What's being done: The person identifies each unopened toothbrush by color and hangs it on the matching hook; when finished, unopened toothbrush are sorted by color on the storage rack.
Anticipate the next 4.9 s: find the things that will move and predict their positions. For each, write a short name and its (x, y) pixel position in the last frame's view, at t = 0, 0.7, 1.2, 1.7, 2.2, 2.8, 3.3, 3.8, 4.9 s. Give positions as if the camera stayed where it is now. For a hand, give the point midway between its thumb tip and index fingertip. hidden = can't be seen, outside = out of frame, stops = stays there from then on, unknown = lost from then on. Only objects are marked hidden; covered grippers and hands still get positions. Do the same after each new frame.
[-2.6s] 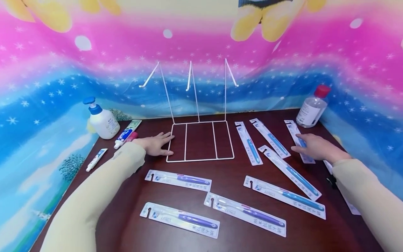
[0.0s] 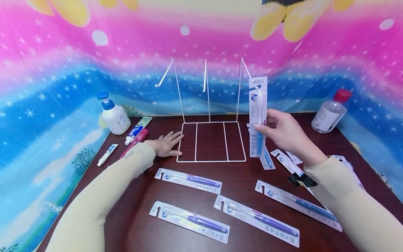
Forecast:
packaged blue toothbrush: (258, 117) (246, 90) (242, 87) (242, 86) (238, 87) stops
packaged blue toothbrush: (292, 155) (292, 155) (292, 155) (292, 155) (292, 155) (292, 155) (280, 139) (289, 133) (261, 122)
right hand: (251, 120) (240, 93) (236, 90) (237, 90) (251, 95) (274, 129) (275, 137) (283, 133) (251, 114)

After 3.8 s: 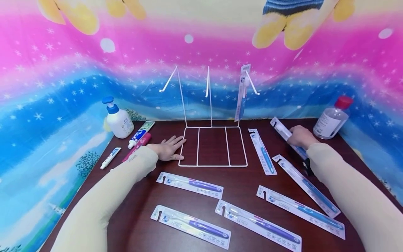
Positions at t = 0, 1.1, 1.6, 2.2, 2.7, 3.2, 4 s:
packaged blue toothbrush: (289, 137) (257, 121) (254, 116) (247, 103) (247, 97) (246, 96) (243, 97)
right hand: (285, 138) (252, 119) (246, 112) (240, 100) (240, 94) stops

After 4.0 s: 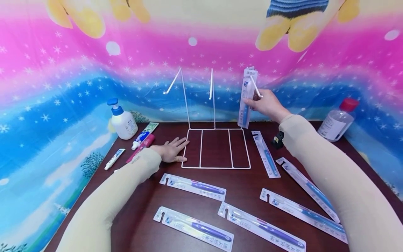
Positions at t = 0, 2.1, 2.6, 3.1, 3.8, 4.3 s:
packaged blue toothbrush: hidden (366, 182) (309, 134) (266, 126) (259, 116) (252, 104)
right hand: (242, 97) (349, 165) (300, 128) (257, 121) (250, 110) (244, 100)

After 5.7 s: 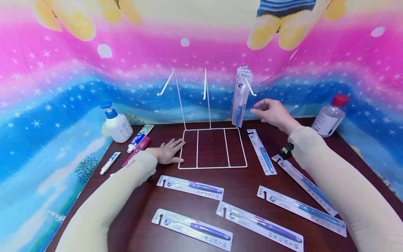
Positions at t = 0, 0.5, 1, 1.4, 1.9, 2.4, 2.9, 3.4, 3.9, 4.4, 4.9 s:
packaged blue toothbrush: (261, 152) (261, 152) (262, 156) (264, 151) (274, 120) (275, 127) (261, 122) (252, 117) (247, 108) (247, 107) (244, 105)
right hand: (249, 111) (255, 145) (253, 146) (257, 143) (268, 116) (255, 125) (248, 120) (242, 116) (239, 107) stops

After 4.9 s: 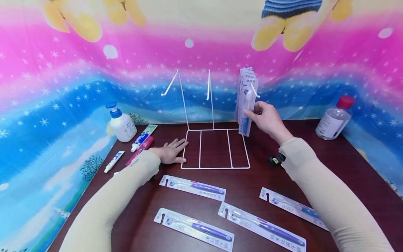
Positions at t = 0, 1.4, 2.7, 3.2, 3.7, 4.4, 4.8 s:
packaged blue toothbrush: hidden (309, 181) (261, 121) (256, 120) (251, 113) stops
right hand: (243, 109) (293, 168) (252, 114) (249, 112) (245, 106) stops

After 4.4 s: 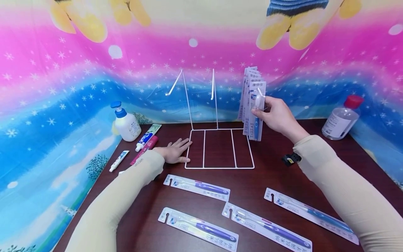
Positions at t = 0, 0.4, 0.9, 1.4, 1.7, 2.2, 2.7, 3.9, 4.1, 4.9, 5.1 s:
packaged blue toothbrush: (310, 216) (310, 216) (310, 216) (310, 216) (305, 212) (297, 173) (274, 131) (257, 116) stops
right hand: (249, 106) (248, 106) (260, 120) (280, 193) (286, 201) (284, 171) (266, 125) (250, 110) (249, 110) (252, 124) (257, 137)

